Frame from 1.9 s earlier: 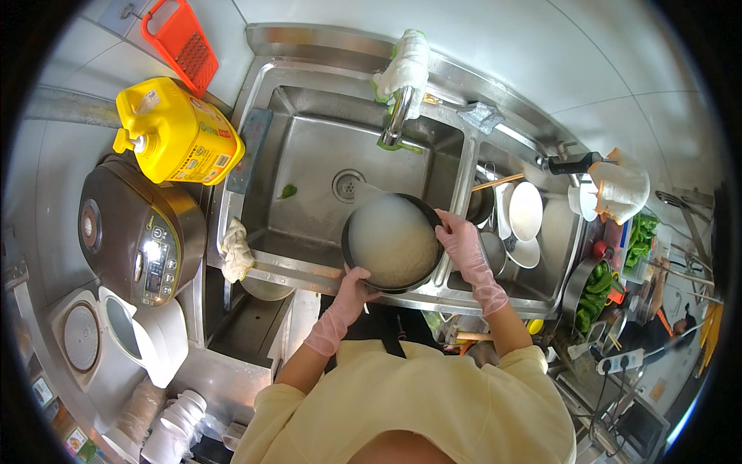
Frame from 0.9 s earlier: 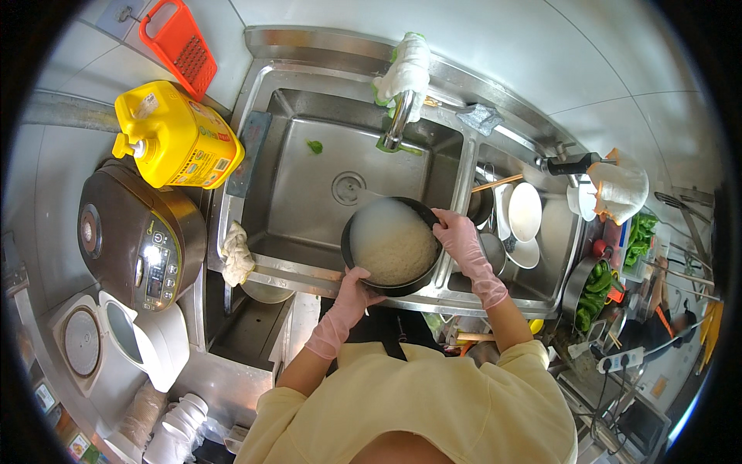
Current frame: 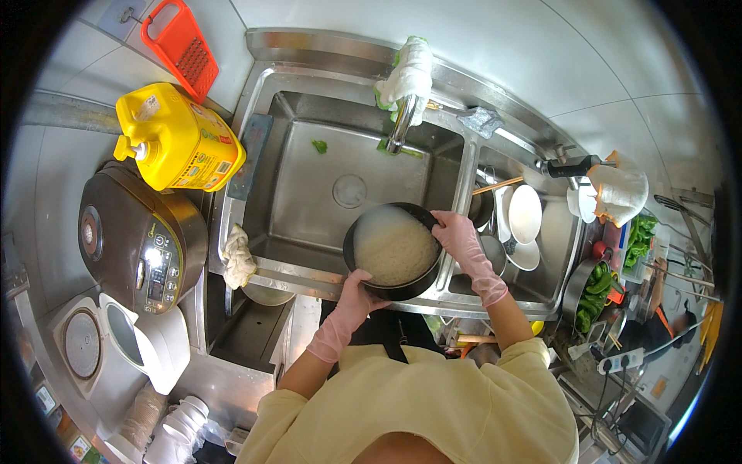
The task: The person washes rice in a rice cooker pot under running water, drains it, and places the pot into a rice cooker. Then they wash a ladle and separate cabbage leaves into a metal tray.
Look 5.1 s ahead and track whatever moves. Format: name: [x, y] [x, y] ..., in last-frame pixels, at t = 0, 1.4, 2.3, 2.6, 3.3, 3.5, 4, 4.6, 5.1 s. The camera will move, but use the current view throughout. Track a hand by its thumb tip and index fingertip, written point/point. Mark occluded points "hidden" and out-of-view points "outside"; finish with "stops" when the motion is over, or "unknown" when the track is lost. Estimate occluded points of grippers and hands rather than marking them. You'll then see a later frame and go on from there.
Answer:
black rice cooker inner pot with rice: [393, 251] [394, 250] [394, 252] [394, 252] [391, 248] [376, 232] [368, 198] [396, 183] [397, 195]
left hand: [368, 273]/[380, 267] [368, 270]/[383, 266] [370, 271]/[384, 266] [369, 271]/[383, 266] [368, 278]/[375, 261] [352, 271]/[330, 231] [336, 237]/[318, 190] [358, 214]/[370, 196] [358, 224]/[374, 210]
right hand: [437, 227]/[433, 212] [435, 225]/[432, 210] [434, 224]/[430, 213] [433, 225]/[430, 214] [433, 225]/[430, 215] [433, 185]/[434, 179] [389, 113]/[387, 112] [542, 239]/[531, 229] [460, 197]/[468, 184]

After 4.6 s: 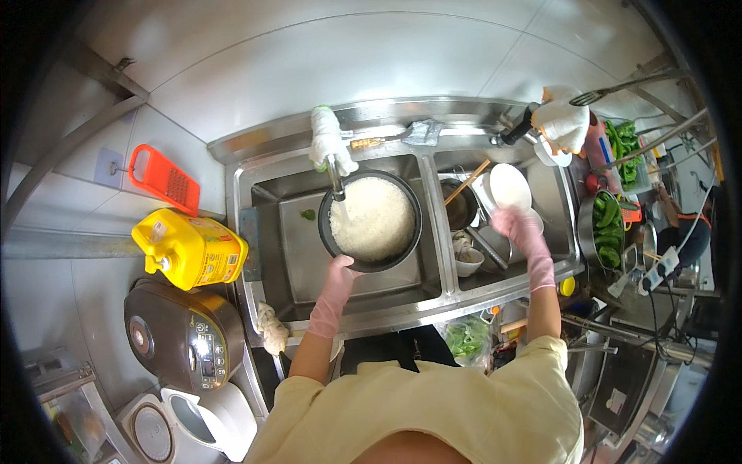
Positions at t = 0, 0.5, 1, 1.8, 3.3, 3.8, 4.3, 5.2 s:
black rice cooker inner pot with rice: [370, 220] [375, 230] [386, 233] [367, 253] [346, 237] [348, 234] [357, 234] [361, 238]
left hand: [348, 258]/[355, 239] [351, 265]/[363, 249] [355, 263]/[369, 247] [338, 280]/[349, 268] [322, 275]/[316, 257] [327, 269]/[331, 251] [333, 267]/[340, 253] [341, 270]/[340, 253]
right hand: [517, 205]/[505, 202] [422, 207]/[427, 193] [427, 214]/[423, 197] [411, 234]/[407, 221] [390, 222]/[388, 209] [460, 220]/[454, 222] [399, 236]/[404, 236] [399, 243]/[409, 244]

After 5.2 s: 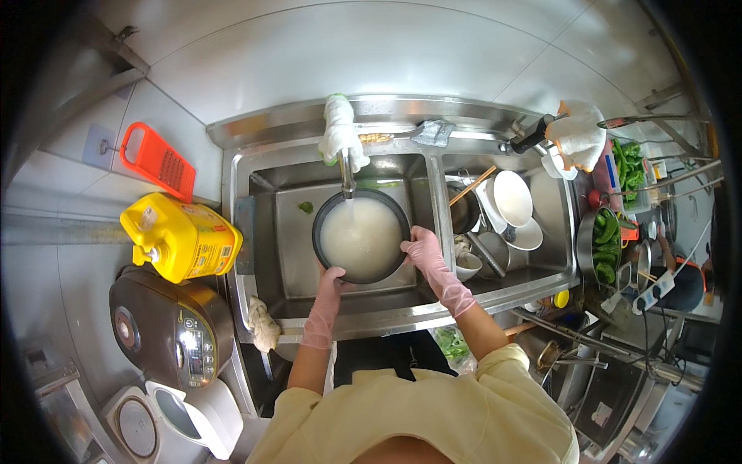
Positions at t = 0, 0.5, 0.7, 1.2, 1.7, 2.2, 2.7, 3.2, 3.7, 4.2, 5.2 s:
black rice cooker inner pot with rice: [362, 237] [352, 240] [348, 235] [361, 239] [362, 242] [363, 247] [363, 250] [361, 250] [363, 251] stops
left hand: [339, 269]/[338, 251] [337, 274]/[311, 252] [331, 269]/[322, 250] [342, 275]/[329, 253] [344, 278]/[330, 257] [345, 283]/[334, 262] [344, 282]/[341, 269] [343, 283]/[339, 270] [344, 284]/[338, 271] [345, 287]/[343, 275] [343, 291]/[330, 271]
right hand: [401, 244]/[411, 247] [393, 249]/[403, 249] [393, 241]/[403, 243] [404, 244]/[413, 245] [403, 249]/[414, 249] [403, 254]/[414, 254] [401, 254]/[413, 254] [401, 255]/[411, 256] [401, 257]/[411, 258] stops

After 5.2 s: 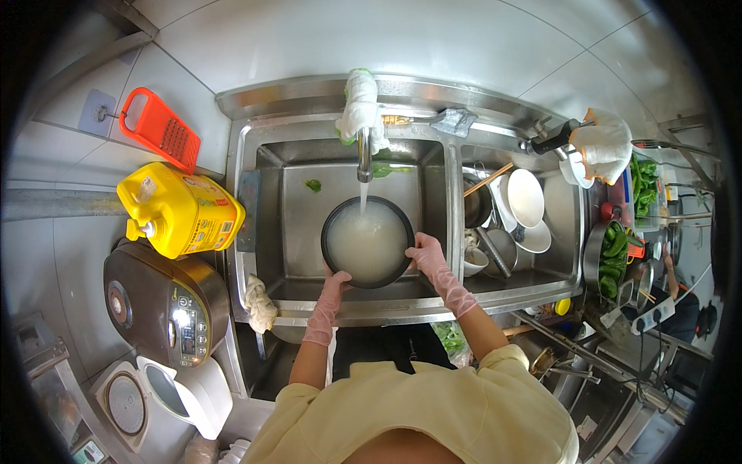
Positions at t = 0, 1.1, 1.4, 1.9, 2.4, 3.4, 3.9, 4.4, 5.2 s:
right hand: [407, 251]/[416, 253] [412, 247]/[423, 250] [413, 250]/[424, 252] [410, 252]/[420, 254] [409, 253]/[419, 255] [408, 253]/[418, 254] [407, 253]/[417, 254] [406, 253]/[416, 255] [402, 229]/[412, 238]

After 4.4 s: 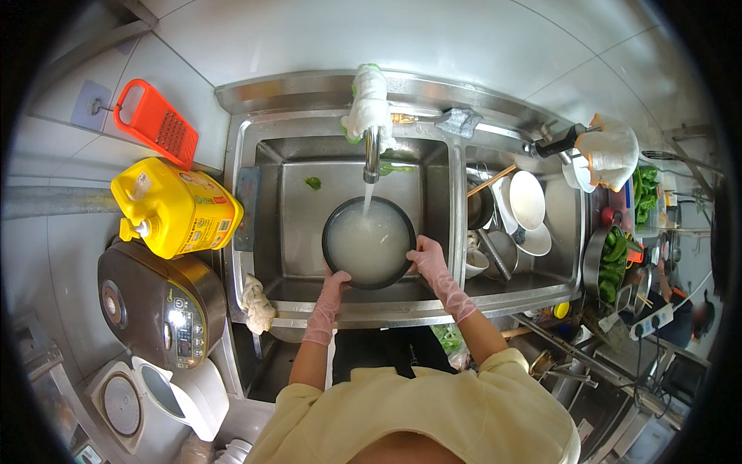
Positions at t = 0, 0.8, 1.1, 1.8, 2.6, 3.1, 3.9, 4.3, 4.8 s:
black rice cooker inner pot with rice: [369, 242] [365, 233] [365, 227] [367, 228] [375, 227] [371, 219] [286, 345] [176, 431] [152, 411]
left hand: [346, 275]/[334, 251] [345, 269]/[332, 242] [352, 264]/[334, 242] [360, 267]/[337, 246] [367, 265]/[347, 244] [364, 260]/[342, 239] [292, 388]/[271, 351] [206, 453]/[174, 426] [168, 426]/[162, 415]
right hand: [408, 254]/[418, 256] [404, 230]/[414, 239] [393, 148]/[398, 141] [360, 129]/[359, 122] [360, 129]/[363, 123] [360, 124]/[362, 119] [323, 297]/[330, 293] [167, 388]/[166, 386] [131, 376]/[132, 372]

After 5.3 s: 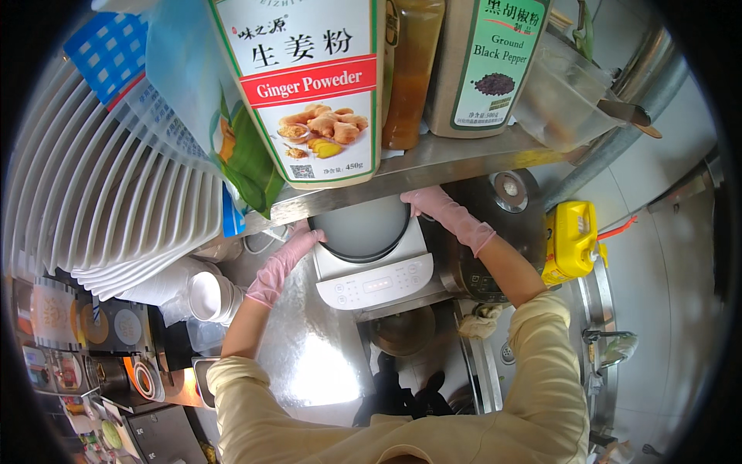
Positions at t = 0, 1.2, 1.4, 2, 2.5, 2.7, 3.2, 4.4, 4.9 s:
left hand: [326, 237]/[322, 214] [305, 270]/[306, 248] [323, 349]/[331, 336] [369, 413]/[367, 399] [371, 408]/[369, 394] [373, 408]/[371, 394] [372, 407]/[370, 392] [371, 421]/[362, 407] [355, 433]/[343, 422]
right hand: [401, 198]/[406, 200] [418, 174]/[421, 176] [424, 183]/[427, 178] [418, 301]/[425, 287] [415, 301]/[423, 277] [412, 303]/[423, 285] [432, 243]/[432, 230] [291, 230]/[285, 202] [225, 305]/[223, 295]

